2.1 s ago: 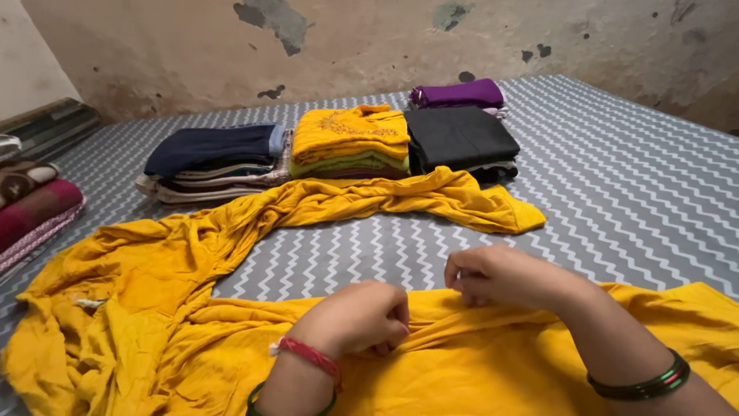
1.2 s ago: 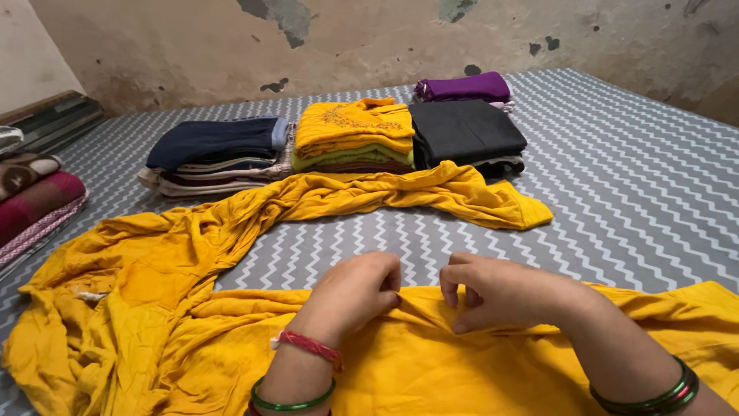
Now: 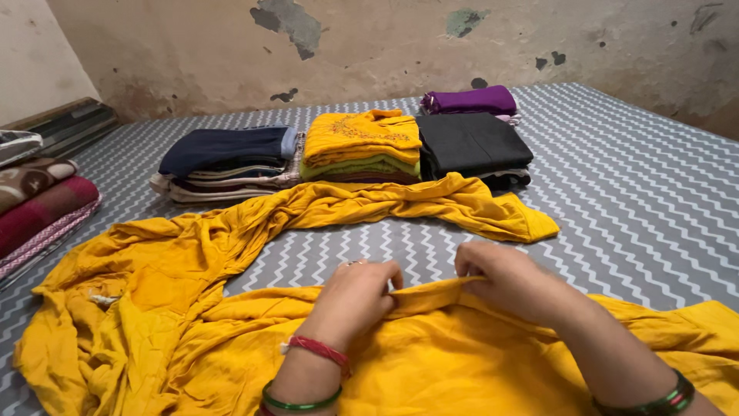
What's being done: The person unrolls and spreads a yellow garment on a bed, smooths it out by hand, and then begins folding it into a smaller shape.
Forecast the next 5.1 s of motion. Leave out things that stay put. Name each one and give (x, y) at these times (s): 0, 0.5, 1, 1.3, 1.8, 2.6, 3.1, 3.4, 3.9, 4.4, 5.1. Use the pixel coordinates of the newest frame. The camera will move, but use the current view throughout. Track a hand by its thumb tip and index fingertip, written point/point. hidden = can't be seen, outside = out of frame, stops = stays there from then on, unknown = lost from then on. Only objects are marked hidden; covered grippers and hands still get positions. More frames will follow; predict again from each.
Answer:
yellow salwar trousers: (375, 352) (367, 347) (369, 314) (372, 303) (374, 296) (363, 294) (367, 293) (360, 293) (365, 288) (354, 294) (346, 287)
left hand: (391, 300)/(393, 289) (323, 289)/(325, 285) (327, 208)/(331, 208) (344, 208)/(345, 209) (370, 208)/(371, 204) (335, 215)/(332, 207) (328, 234)/(327, 220) (304, 206)/(304, 204) (354, 226)/(343, 198) (452, 286)/(444, 277) (452, 203)/(452, 196)
right hand: (471, 291)/(469, 275) (502, 257)/(500, 257) (512, 243)/(509, 242) (509, 245)/(506, 239) (504, 257)/(515, 235) (509, 253)/(520, 236) (511, 251)/(521, 224) (493, 262)/(497, 245) (493, 263)/(497, 242) (530, 235)/(528, 230) (535, 231)/(540, 224)

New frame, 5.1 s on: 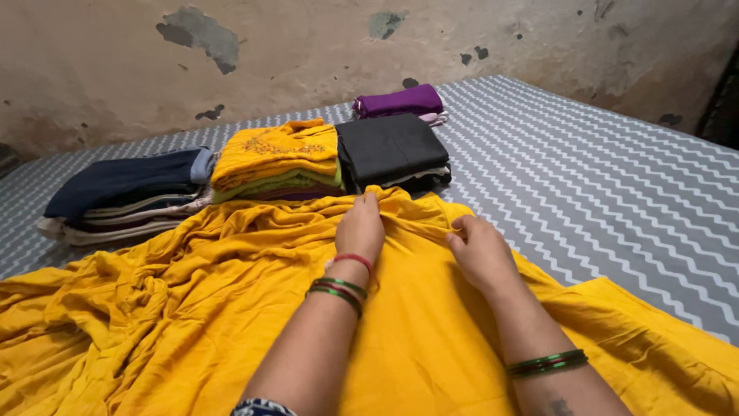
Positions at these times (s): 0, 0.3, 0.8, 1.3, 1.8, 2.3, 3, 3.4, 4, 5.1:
yellow salwar trousers: (266, 312) (267, 310) (260, 303) (261, 317) (269, 336) (255, 349) (244, 398) outside outside (268, 413)
left hand: (373, 212)/(373, 204) (398, 236)/(387, 219) (417, 267)/(409, 248) (518, 328)/(481, 278) (532, 347)/(491, 286) (486, 374)/(444, 310) outside outside outside outside
right hand: (449, 234)/(456, 225) (447, 243)/(461, 223) (435, 241)/(438, 239) (549, 285)/(566, 269) (606, 284)/(629, 264) (646, 286)/(658, 265) outside outside outside outside

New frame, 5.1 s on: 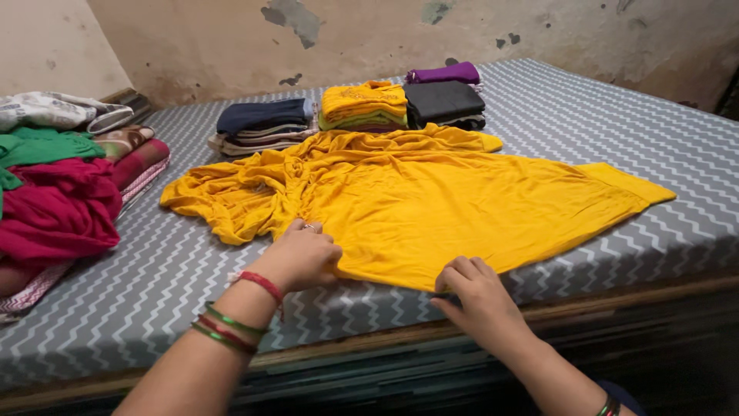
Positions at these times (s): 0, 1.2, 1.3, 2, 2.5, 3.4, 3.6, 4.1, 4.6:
yellow salwar trousers: (381, 202) (362, 212) (361, 210) (358, 202) (365, 185) stops
left hand: (332, 282)/(330, 270) (294, 329)/(291, 318) (312, 323)/(296, 317) (372, 259)/(334, 235) (464, 220)/(444, 195) (470, 210)/(452, 183) (431, 209)/(406, 194) (414, 223)/(393, 202) (333, 221)/(329, 215)
right hand: (437, 304)/(443, 285) (444, 309)/(436, 299) (447, 308)/(437, 298) (447, 240)/(456, 215) (469, 209)/(470, 188) (505, 187)/(510, 168) (514, 194)/(526, 180) (518, 197)/(530, 181) (474, 192)/(478, 164)

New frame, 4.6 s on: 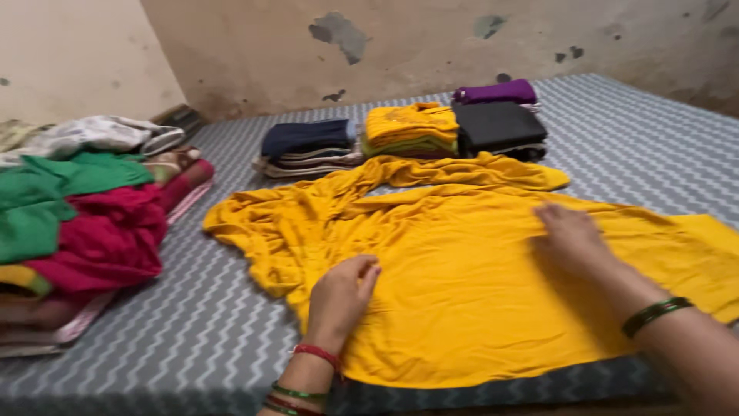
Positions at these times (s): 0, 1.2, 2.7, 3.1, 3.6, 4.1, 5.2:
yellow salwar trousers: (427, 248) (430, 238) (409, 245) (413, 243) (384, 239) (395, 243) (415, 248)
left hand: (379, 274)/(374, 264) (252, 287)/(244, 290) (221, 267)/(213, 264) (248, 263)/(258, 238) (224, 267)/(218, 249) (241, 263)/(224, 267) (247, 299)/(210, 269)
right hand: (534, 240)/(539, 208) (365, 275)/(365, 257) (300, 294)/(300, 288) (280, 250)/(280, 244) (259, 259)/(263, 254) (268, 267)/(258, 264) (353, 257)/(353, 243)

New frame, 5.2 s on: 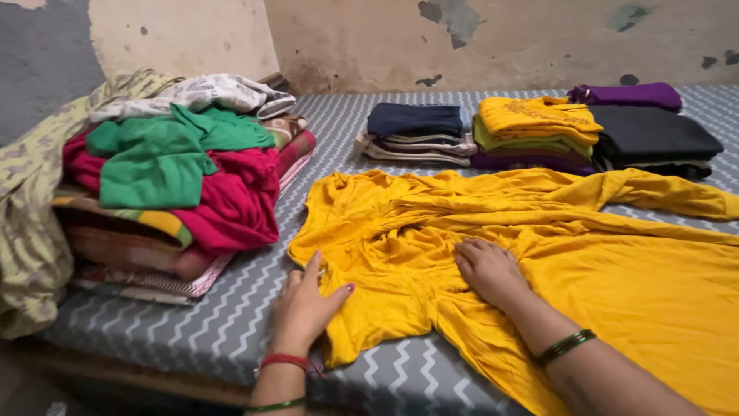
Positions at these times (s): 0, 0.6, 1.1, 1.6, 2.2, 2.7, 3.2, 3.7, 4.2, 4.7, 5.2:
yellow salwar trousers: (554, 266) (560, 259) (573, 275) (571, 276) (571, 276) (536, 261) (522, 255) (522, 247) (528, 243) stops
left hand: (350, 288)/(315, 250) (311, 303)/(307, 284) (341, 375)/(336, 352) (368, 307)/(359, 305) (344, 291)/(310, 265) (463, 198)/(464, 200) (461, 194)/(450, 165) (477, 230)/(477, 220) (508, 229)/(502, 219) (492, 217)/(486, 213) (500, 229)/(486, 218)
right hand: (459, 261)/(458, 245) (459, 256)/(459, 242) (429, 340)/(427, 305) (414, 288)/(418, 284) (427, 284)/(427, 263) (578, 211)/(574, 207) (566, 200)/(570, 185) (548, 220)/(544, 221) (553, 236)/(556, 240) (560, 226)/(553, 216) (558, 229)/(552, 224)

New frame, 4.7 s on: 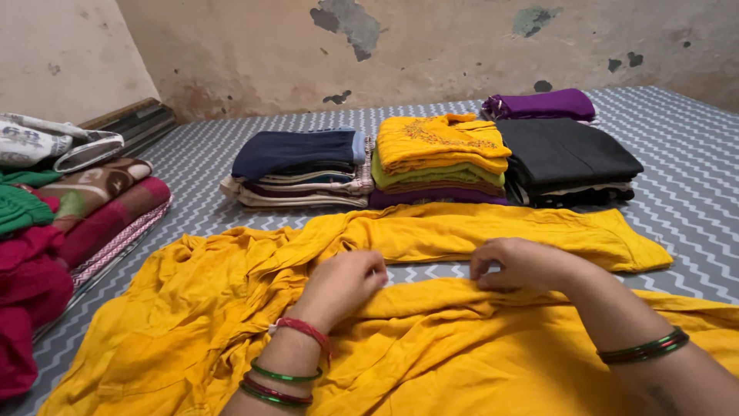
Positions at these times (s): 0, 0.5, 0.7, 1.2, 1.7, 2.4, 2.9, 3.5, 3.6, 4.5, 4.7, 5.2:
yellow salwar trousers: (427, 341) (426, 341) (427, 340) (423, 338) (427, 333) (434, 340) (432, 330) (425, 327) (421, 326) (423, 322) stops
left hand: (388, 285)/(382, 276) (397, 305)/(385, 281) (391, 300)/(384, 277) (390, 288)/(386, 283) (378, 270)/(374, 265) (365, 269)/(361, 263) (370, 231)/(366, 230) (403, 245)/(391, 233) (416, 254)/(398, 239) (425, 258)/(407, 215) (427, 258)/(406, 218) (422, 256)/(405, 233)
right hand: (475, 286)/(466, 271) (473, 290)/(466, 281) (467, 262)/(473, 264) (469, 270)/(468, 270) (478, 250)/(478, 247) (483, 265)/(485, 268) (493, 241)/(498, 240) (512, 251)/(508, 245) (501, 257)/(506, 255) (507, 261)/(514, 250) (521, 263)/(515, 259) (523, 248)/(521, 242)

